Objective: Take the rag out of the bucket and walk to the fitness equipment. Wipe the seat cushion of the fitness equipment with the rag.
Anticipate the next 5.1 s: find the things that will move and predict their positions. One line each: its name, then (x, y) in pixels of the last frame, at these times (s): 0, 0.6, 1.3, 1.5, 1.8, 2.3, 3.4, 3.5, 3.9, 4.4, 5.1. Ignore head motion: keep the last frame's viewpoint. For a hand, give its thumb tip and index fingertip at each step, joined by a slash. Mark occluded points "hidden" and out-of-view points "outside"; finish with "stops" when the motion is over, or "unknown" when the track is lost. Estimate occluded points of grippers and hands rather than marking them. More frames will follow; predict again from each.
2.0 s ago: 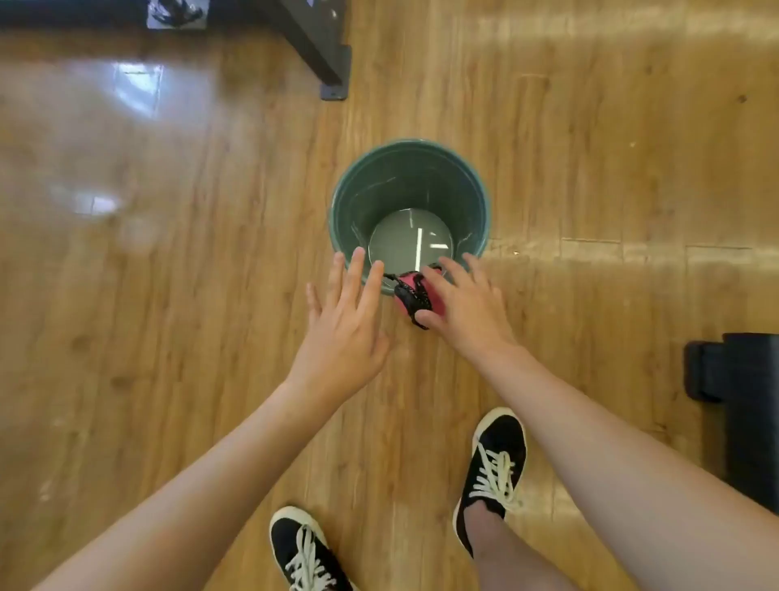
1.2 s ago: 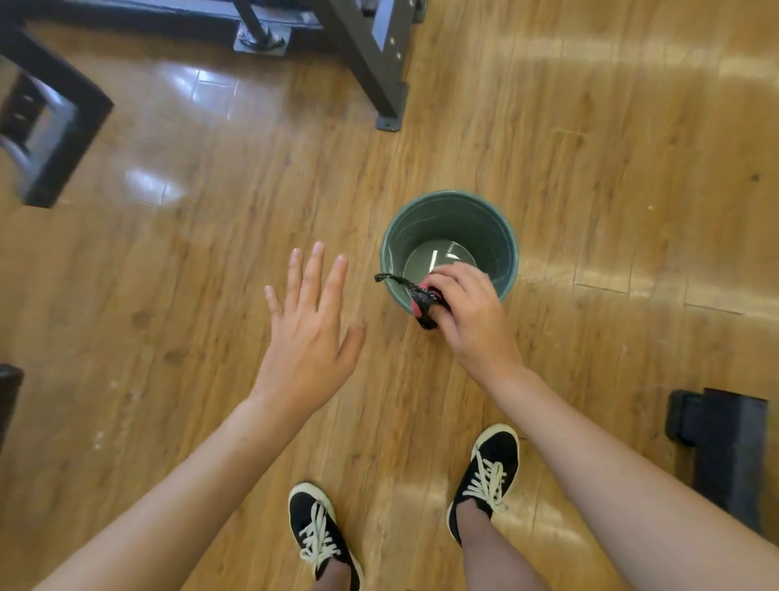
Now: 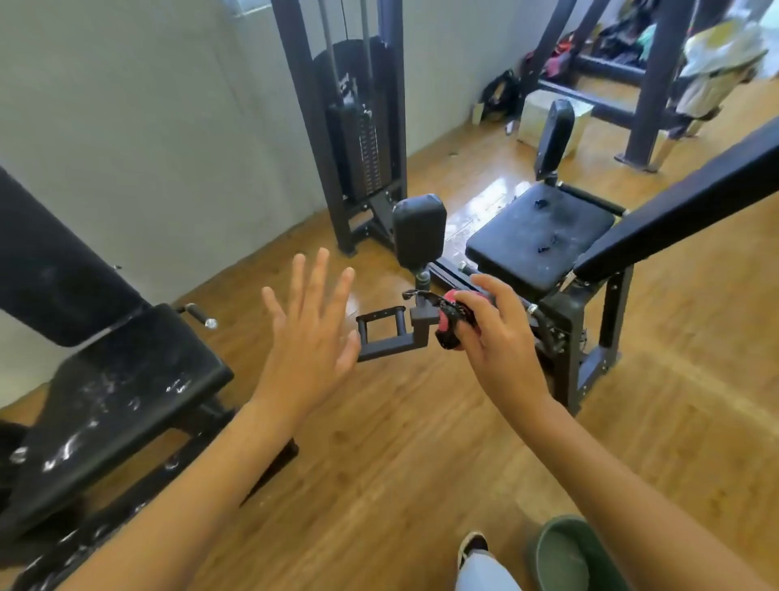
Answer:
pink and black rag: (453, 318) (407, 131) (389, 95) (392, 91) (418, 106) (495, 146) (568, 205) (568, 206) (574, 209) (585, 208) (593, 210)
left hand: (352, 328)/(342, 267) (347, 133)/(341, 85) (342, 78)/(349, 42) (354, 75)/(365, 45) (404, 86)/(420, 60) (498, 117)/(522, 100) (574, 190)/(596, 194) (575, 191)/(594, 197) (555, 211)/(568, 220) (589, 209)/(595, 211) (591, 209)/(611, 217)
right hand: (459, 319)/(457, 294) (412, 137)/(410, 119) (393, 97)/(399, 84) (395, 92)/(403, 82) (423, 102)/(431, 104) (499, 149)/(502, 148) (565, 207)/(578, 210) (561, 205)/(576, 214) (548, 227)/(559, 234) (549, 227)/(557, 236) (556, 226)/(566, 236)

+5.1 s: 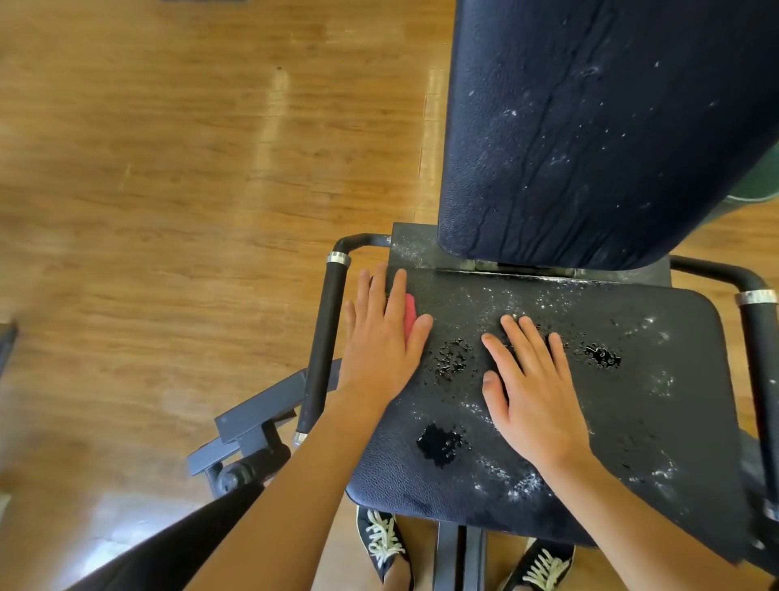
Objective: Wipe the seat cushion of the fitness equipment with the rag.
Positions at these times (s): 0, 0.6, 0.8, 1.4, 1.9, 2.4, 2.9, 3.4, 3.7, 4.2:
pink and black rag: (405, 314) (405, 286) (406, 283) (406, 298) (406, 310) (403, 324) (403, 323) (402, 362) (399, 323) (398, 336)
left hand: (426, 314)/(397, 273) (415, 277)/(397, 238) (410, 283)/(395, 251) (400, 281)/(389, 246) (402, 308)/(389, 275) (399, 327)/(387, 294) (396, 326)/(390, 291) (392, 372)/(386, 328) (392, 330)/(384, 295) (391, 342)/(384, 305)

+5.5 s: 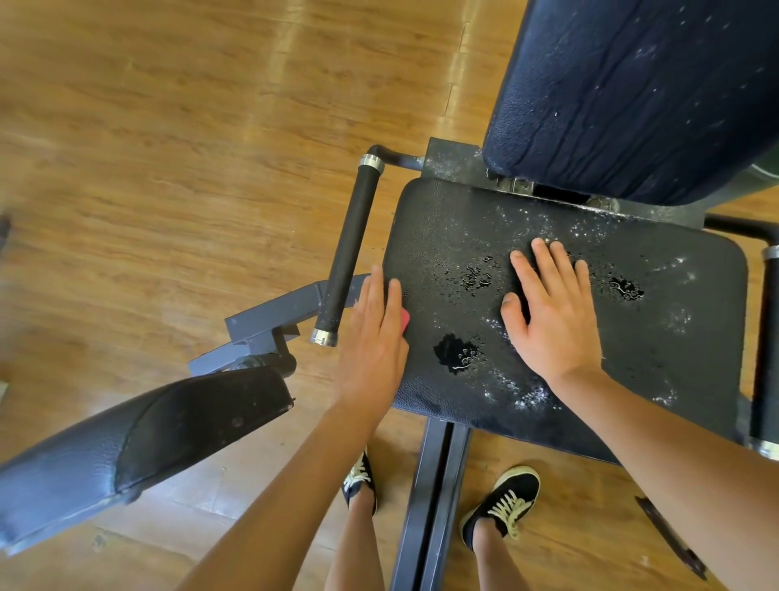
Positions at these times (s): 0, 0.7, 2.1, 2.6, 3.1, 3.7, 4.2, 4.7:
pink and black rag: (402, 319) (426, 264) (446, 227) (451, 222) hidden hidden (450, 239) (440, 277)
left hand: (394, 337)/(388, 285) (426, 262)/(412, 228) (436, 234)/(432, 197) (439, 228)/(438, 198) (441, 198)/(444, 166) (442, 212)/(440, 182) (443, 240)/(440, 206) (431, 282)/(431, 243)

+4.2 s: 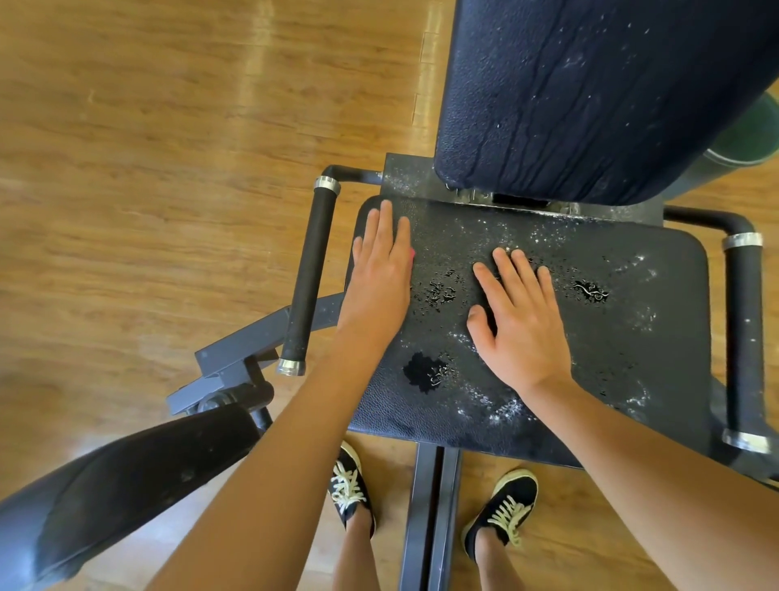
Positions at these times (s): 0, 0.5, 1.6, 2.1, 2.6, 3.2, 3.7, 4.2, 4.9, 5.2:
pink and black rag: (411, 255) (405, 293) (388, 372) (391, 379) (396, 339) (421, 200) (424, 220) (425, 214) (425, 251) (419, 243)
left hand: (404, 256)/(398, 222) (396, 299)/(392, 260) (386, 378)/(377, 340) (384, 388)/(378, 346) (391, 346)/(381, 305) (425, 198)/(406, 165) (417, 223)/(406, 193) (417, 216)/(408, 185) (419, 253)/(411, 223) (415, 245)/(406, 214)

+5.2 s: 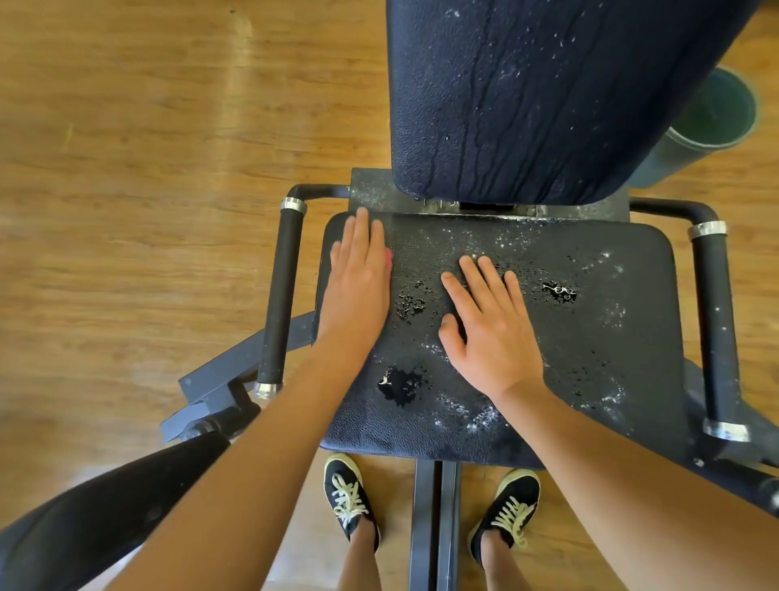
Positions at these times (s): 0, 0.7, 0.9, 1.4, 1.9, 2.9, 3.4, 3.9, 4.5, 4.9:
pink and black rag: (387, 257) (390, 270) (388, 315) (387, 303) (385, 324) (380, 322) (404, 214) (406, 253) (402, 285) (402, 271)
left hand: (382, 260)/(371, 229) (384, 273)/(374, 240) (380, 326)/(373, 285) (379, 312)/(373, 273) (379, 327)/(369, 289) (375, 329)/(361, 290) (397, 214)/(388, 192) (399, 258)/(389, 229) (394, 300)/(387, 259) (391, 282)/(382, 243)

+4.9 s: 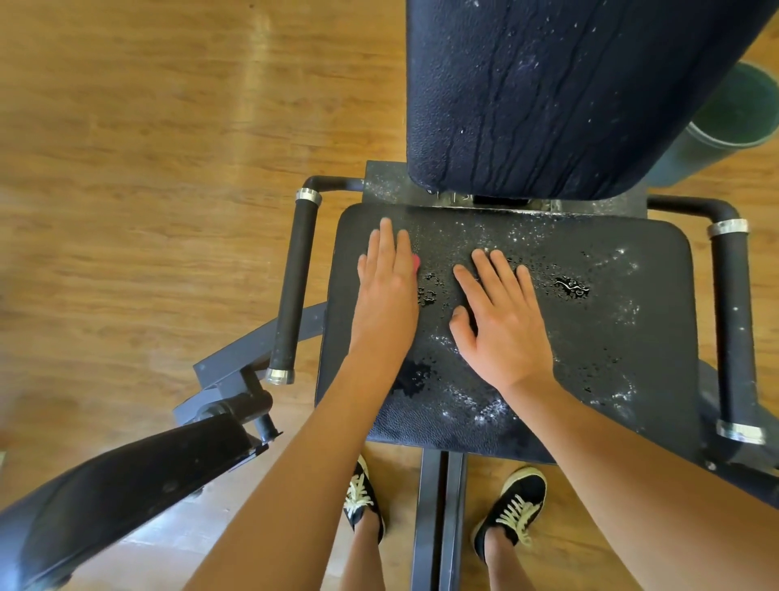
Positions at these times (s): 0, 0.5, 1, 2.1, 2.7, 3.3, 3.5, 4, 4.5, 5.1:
pink and black rag: (414, 263) (412, 265) (410, 269) (407, 341) (403, 404) (414, 210) (411, 205) (428, 219) (427, 222) (428, 238)
left hand: (403, 274)/(395, 235) (402, 272)/(389, 236) (403, 273)/(387, 239) (401, 342)/(388, 308) (400, 405)/(384, 365) (408, 212)/(389, 184) (418, 206)/(378, 176) (424, 217)/(410, 206) (430, 221)/(410, 199) (424, 237)/(408, 213)

